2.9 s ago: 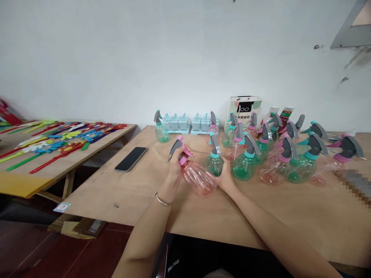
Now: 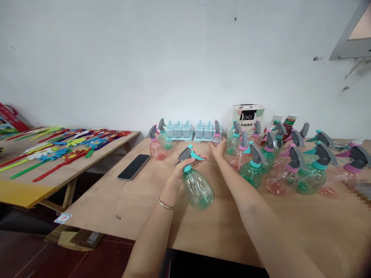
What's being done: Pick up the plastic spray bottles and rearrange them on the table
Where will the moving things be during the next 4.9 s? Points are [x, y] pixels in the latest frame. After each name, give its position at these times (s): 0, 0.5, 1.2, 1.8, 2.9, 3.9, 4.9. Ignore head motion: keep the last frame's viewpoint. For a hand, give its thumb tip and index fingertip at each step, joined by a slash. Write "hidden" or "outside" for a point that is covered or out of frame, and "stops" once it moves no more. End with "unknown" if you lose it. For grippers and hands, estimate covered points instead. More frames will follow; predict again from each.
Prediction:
green spray bottle with teal collar: [197, 185] [209, 196] [209, 201] [212, 197] [160, 174] [147, 158] [147, 158]
pink spray bottle: [217, 141] [220, 163] [223, 164] [223, 165] [223, 166] [223, 167] [212, 178]
left hand: [195, 158]/[197, 156] [208, 160]/[207, 165] [215, 166]/[216, 169] [211, 162]/[213, 163] [166, 149]/[166, 148] [151, 154]/[127, 149] [214, 163]/[208, 155]
right hand: [208, 142]/[222, 137] [211, 170]/[222, 157] [213, 172]/[223, 158] [213, 172]/[224, 158] [213, 173]/[224, 158] [213, 173]/[224, 158] [249, 172]/[267, 164]

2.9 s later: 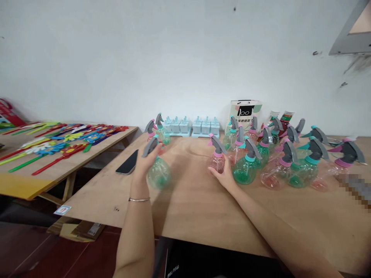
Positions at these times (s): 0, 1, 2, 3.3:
green spray bottle with teal collar: [157, 168] [144, 153] stops
pink spray bottle: [218, 160] [218, 161] [203, 170] [209, 192]
green spray bottle with teal collar: [245, 167] [245, 167] [245, 167] [228, 165]
left hand: [163, 144]/[162, 142] [149, 149]/[124, 144] [210, 157]/[204, 150] [209, 159]/[209, 161]
right hand: [209, 167]/[220, 153] [209, 168]/[221, 153] [243, 167]/[261, 158] [221, 170]/[231, 156]

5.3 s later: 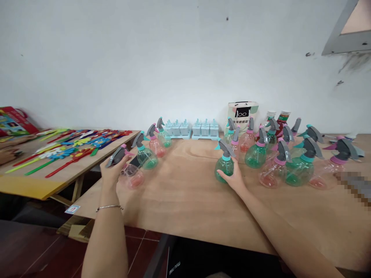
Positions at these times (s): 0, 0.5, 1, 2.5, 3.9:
green spray bottle with teal collar: [224, 165] [224, 165] [221, 167] [214, 193] [213, 194]
pink spray bottle: [234, 147] [234, 147] [234, 147] [227, 161] [226, 161]
left hand: [133, 154]/[125, 153] [133, 154]/[125, 152] [165, 165]/[142, 156] [211, 161]/[211, 166] [206, 163]/[212, 165]

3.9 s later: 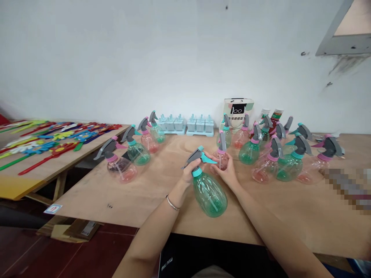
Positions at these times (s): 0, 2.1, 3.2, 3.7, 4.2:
green spray bottle with teal collar: [208, 190] [170, 130] stops
pink spray bottle: [221, 157] [219, 158] [194, 170] [199, 167] [206, 168]
green spray bottle with teal collar: [225, 132] [225, 132] [224, 135] [224, 159] [225, 159]
left hand: [202, 158]/[208, 161] [173, 128]/[166, 127] [201, 149]/[200, 143] [209, 143]/[209, 146] [211, 141]/[209, 149]
right hand: [211, 165]/[223, 152] [210, 167]/[221, 154] [216, 135]/[232, 129] [219, 165]/[229, 152] [219, 164]/[228, 151]

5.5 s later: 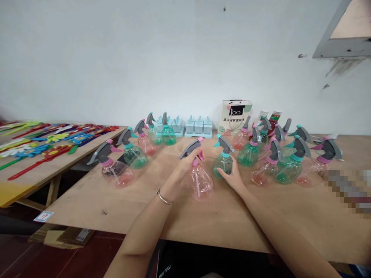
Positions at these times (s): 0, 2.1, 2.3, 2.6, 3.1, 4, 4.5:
pink spray bottle: [201, 177] [161, 143] stops
green spray bottle with teal collar: [223, 162] hidden [203, 171] [203, 168] [214, 173] [205, 179] [208, 178]
pink spray bottle: [265, 168] [265, 168] [265, 168] [263, 166] [236, 162] stops
right hand: [217, 168]/[227, 154] [217, 177]/[218, 162] unknown

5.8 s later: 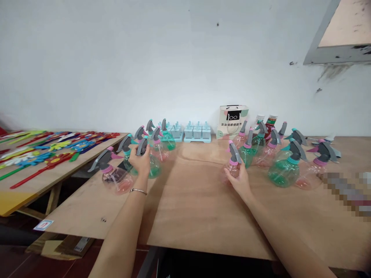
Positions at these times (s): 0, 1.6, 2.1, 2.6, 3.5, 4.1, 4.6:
pink spray bottle: [232, 167] [207, 182] [207, 188] [208, 189] [151, 183] [136, 177] [137, 181]
green spray bottle with pink collar: [246, 153] [237, 159] [231, 162] [229, 165] [228, 165] [227, 165] [219, 170]
left hand: [148, 145]/[143, 146] [205, 150]/[204, 158] [212, 158]/[212, 162] [208, 157]/[208, 163] [162, 157]/[160, 154] [138, 159]/[124, 156] [211, 172]/[197, 148]
right hand: [226, 168]/[234, 157] [233, 161]/[243, 151] [228, 167]/[237, 154] [226, 168]/[234, 155] [225, 168]/[232, 155] [224, 169]/[232, 155] [216, 177]/[221, 161]

